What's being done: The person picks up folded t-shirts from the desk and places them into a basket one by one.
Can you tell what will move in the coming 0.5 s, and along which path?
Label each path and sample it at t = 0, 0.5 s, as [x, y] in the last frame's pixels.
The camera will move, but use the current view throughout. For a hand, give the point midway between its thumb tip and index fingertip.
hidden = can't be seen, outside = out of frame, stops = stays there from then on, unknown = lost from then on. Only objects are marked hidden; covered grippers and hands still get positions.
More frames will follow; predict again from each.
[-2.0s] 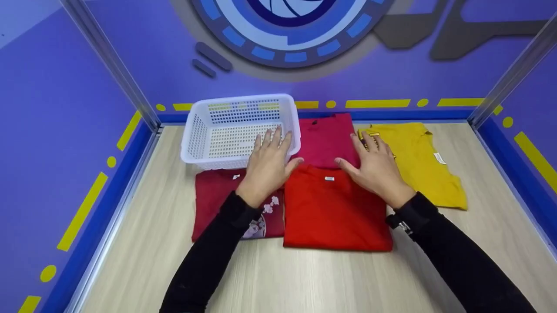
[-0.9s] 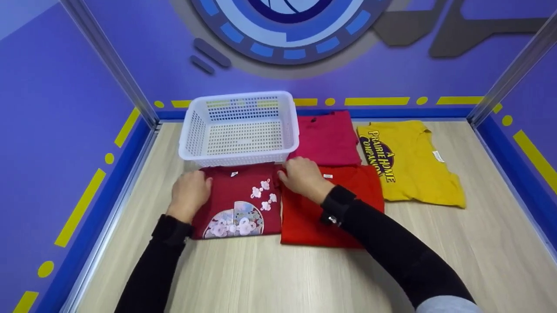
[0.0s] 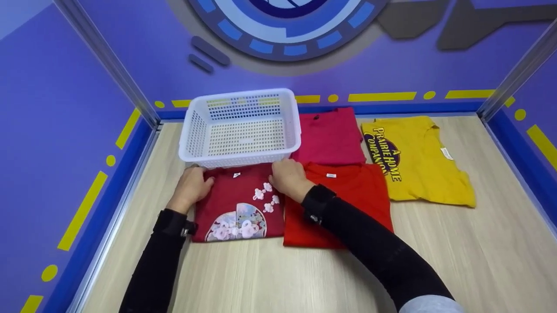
left hand: [214, 178] [205, 170]

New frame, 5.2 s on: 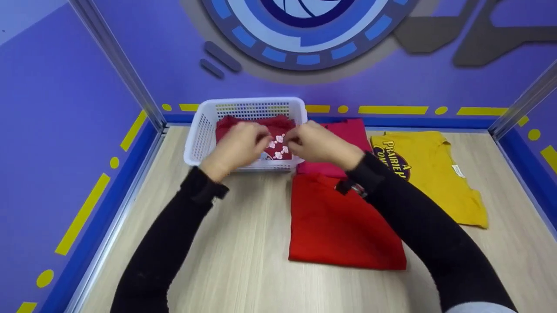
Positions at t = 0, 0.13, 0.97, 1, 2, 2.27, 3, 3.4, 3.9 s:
bright red t-shirt: [342, 222] [342, 222] [341, 223] [341, 223] [329, 228] [330, 227] [329, 226] [322, 208] [289, 162]
left hand: [274, 145] [292, 163] [303, 209] [302, 209] [291, 189] [293, 191] [292, 192] [281, 179] [247, 146]
right hand: [288, 150] [312, 161] [364, 209] [364, 209] [364, 191] [362, 193] [363, 190] [365, 172] [340, 139]

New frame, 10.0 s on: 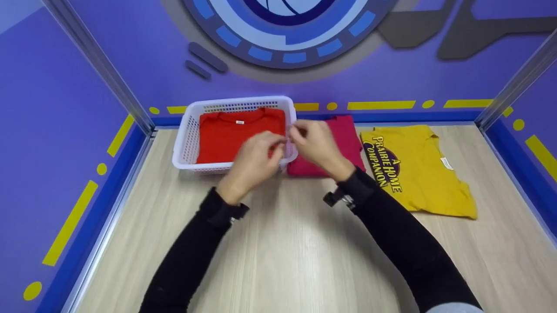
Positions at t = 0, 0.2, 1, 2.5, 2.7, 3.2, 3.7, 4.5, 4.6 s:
pink t-shirt: [335, 143] [335, 143] [327, 155] [327, 199] [326, 202] [324, 210] [319, 217] stops
left hand: [289, 149] [319, 172] [319, 183] [320, 233] [319, 238] [302, 204] [291, 202] [284, 186] [284, 185]
right hand: [295, 138] [328, 151] [341, 169] [345, 218] [344, 222] [350, 201] [350, 205] [344, 178] [345, 179]

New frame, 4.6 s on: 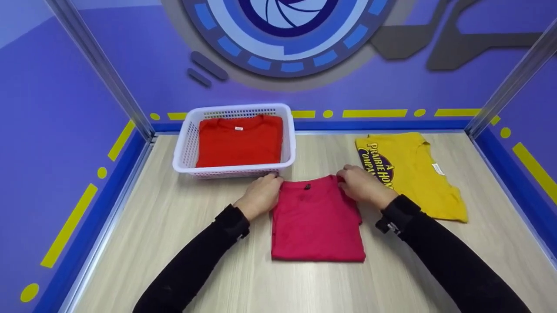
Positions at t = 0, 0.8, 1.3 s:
pink t-shirt: [316, 219] [315, 208] [301, 173]
left hand: [281, 190] [281, 182] [260, 158]
right hand: [341, 184] [348, 172] [344, 152]

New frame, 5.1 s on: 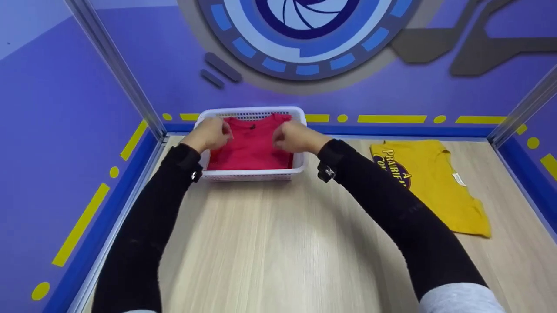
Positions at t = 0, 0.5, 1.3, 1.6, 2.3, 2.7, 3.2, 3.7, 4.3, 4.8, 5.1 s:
yellow t-shirt with lettering: [428, 184] [428, 184] [428, 184] [428, 184] [413, 180] [388, 179] [354, 185] [348, 188] [348, 192] [347, 208] [346, 215]
left hand: [235, 143] [238, 172] [330, 177] [342, 201] [339, 206] [342, 201] [341, 200] [332, 184] [328, 188] [327, 204] [326, 211]
right hand: [278, 149] [277, 171] [334, 173] [386, 175] [408, 178] [381, 173] [343, 184] [361, 174] [367, 181] [368, 196] [367, 203]

